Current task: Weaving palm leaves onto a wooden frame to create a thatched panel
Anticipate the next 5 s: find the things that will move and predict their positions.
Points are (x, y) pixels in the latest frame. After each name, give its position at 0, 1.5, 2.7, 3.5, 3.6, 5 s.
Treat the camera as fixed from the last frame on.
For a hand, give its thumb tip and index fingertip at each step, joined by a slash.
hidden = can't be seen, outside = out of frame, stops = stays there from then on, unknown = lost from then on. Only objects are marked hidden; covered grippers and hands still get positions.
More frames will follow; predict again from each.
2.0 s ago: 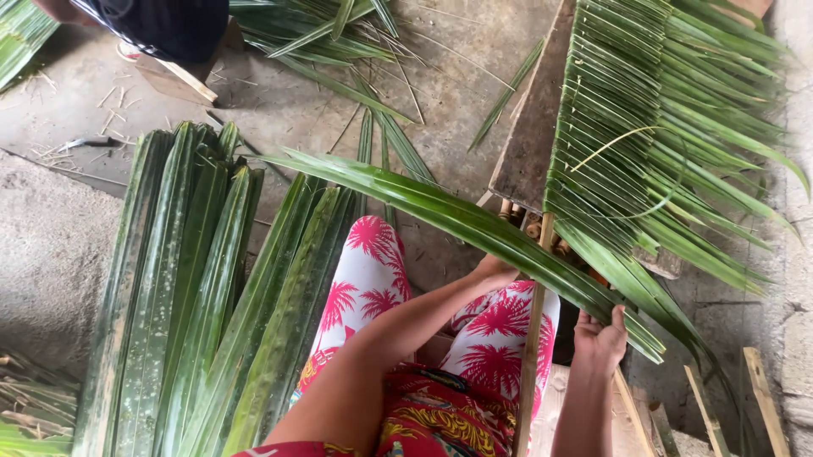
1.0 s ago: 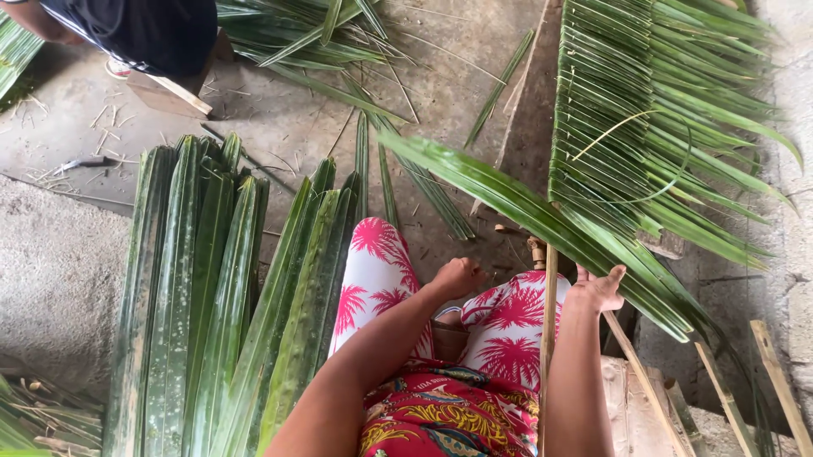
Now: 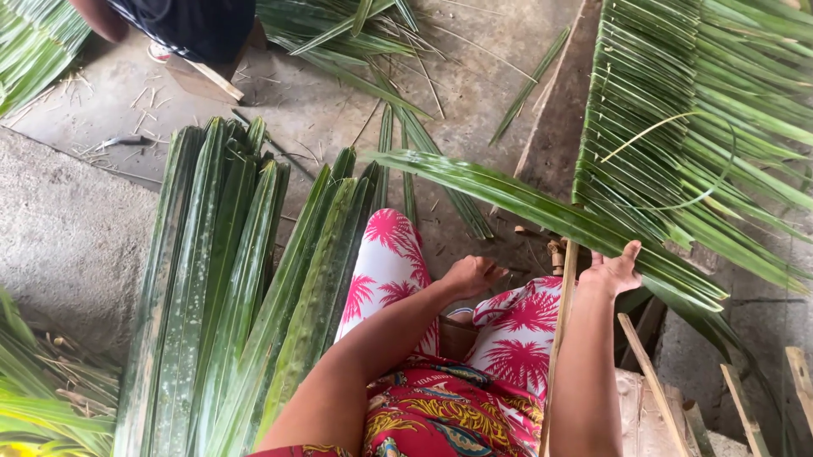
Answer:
long green palm leaf bunch: (544, 211) (519, 225) (531, 205) stops
left hand: (505, 272)/(489, 278) (526, 263)/(533, 228) (570, 230)/(583, 212) (567, 223)/(581, 209) stops
right hand: (638, 237)/(632, 256) (601, 240)/(591, 248) (604, 230)/(589, 245) (573, 209)/(571, 229) stops

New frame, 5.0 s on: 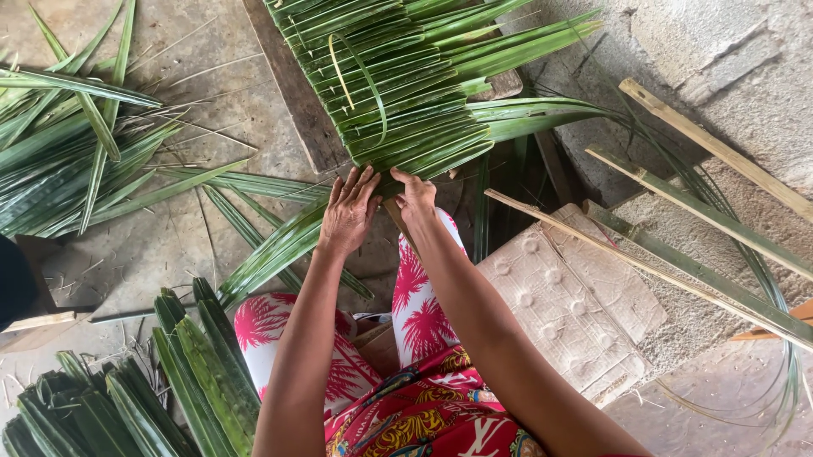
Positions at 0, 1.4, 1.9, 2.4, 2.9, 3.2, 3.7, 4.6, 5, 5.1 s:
long green palm leaf bunch: (353, 197) (353, 197) (352, 197) (352, 197) (348, 194) (347, 195) (352, 198) (391, 175) (416, 171) (420, 172)
left hand: (383, 197)/(380, 174) (383, 195)/(381, 173) (382, 196)/(381, 174) (381, 192)/(383, 173) (372, 180)/(377, 175) (370, 176)/(376, 171) (363, 185)/(359, 186) (389, 172)/(377, 189) (385, 173)/(379, 183) (386, 172)/(380, 181)

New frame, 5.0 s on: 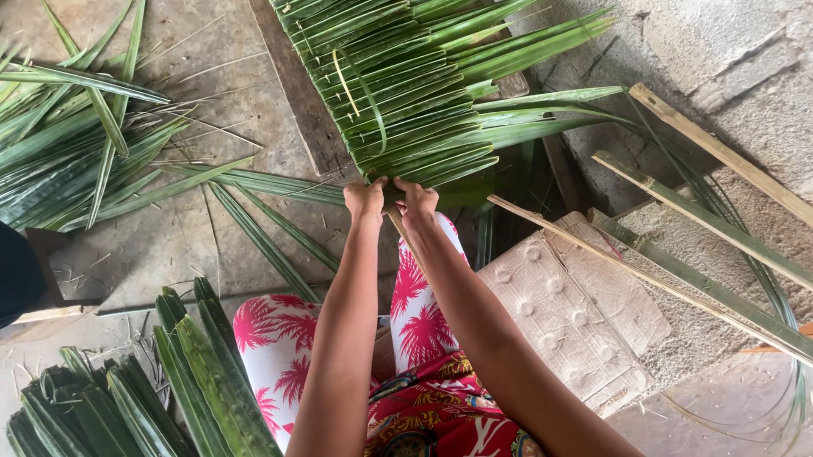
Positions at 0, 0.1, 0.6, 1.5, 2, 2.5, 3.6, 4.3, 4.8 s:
long green palm leaf bunch: (419, 175) (423, 176) (429, 160) (436, 171) (439, 176) (434, 178) (433, 163) stops
left hand: (387, 176)/(381, 187) (388, 175)/(382, 184) (391, 171)/(380, 179) (391, 171)/(381, 178) (367, 196)/(390, 202) (371, 199)/(394, 203) (363, 161)/(372, 181) (377, 161)/(374, 169) (382, 166)/(374, 172)
right hand: (391, 177)/(405, 184) (391, 177)/(405, 184) (443, 163)/(441, 191) (458, 149)/(464, 158) (461, 161)/(471, 171) (457, 159)/(469, 171) (455, 148)/(465, 157) (453, 143)/(460, 151) (452, 141)/(458, 157)

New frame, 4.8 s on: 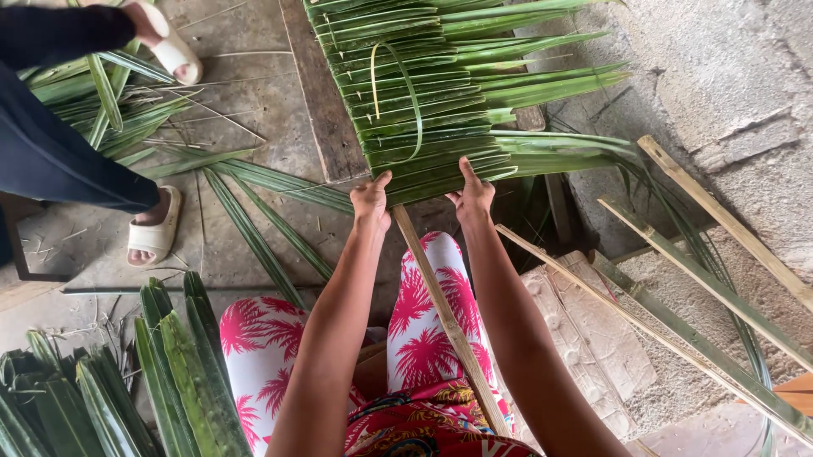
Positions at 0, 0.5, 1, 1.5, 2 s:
left hand: (390, 175)/(381, 179) (394, 170)/(388, 175) (378, 168)/(380, 179) (352, 159)/(365, 172) (340, 133)/(334, 128)
right hand: (464, 160)/(467, 175) (401, 159)/(417, 179) (402, 162)/(414, 177) stops

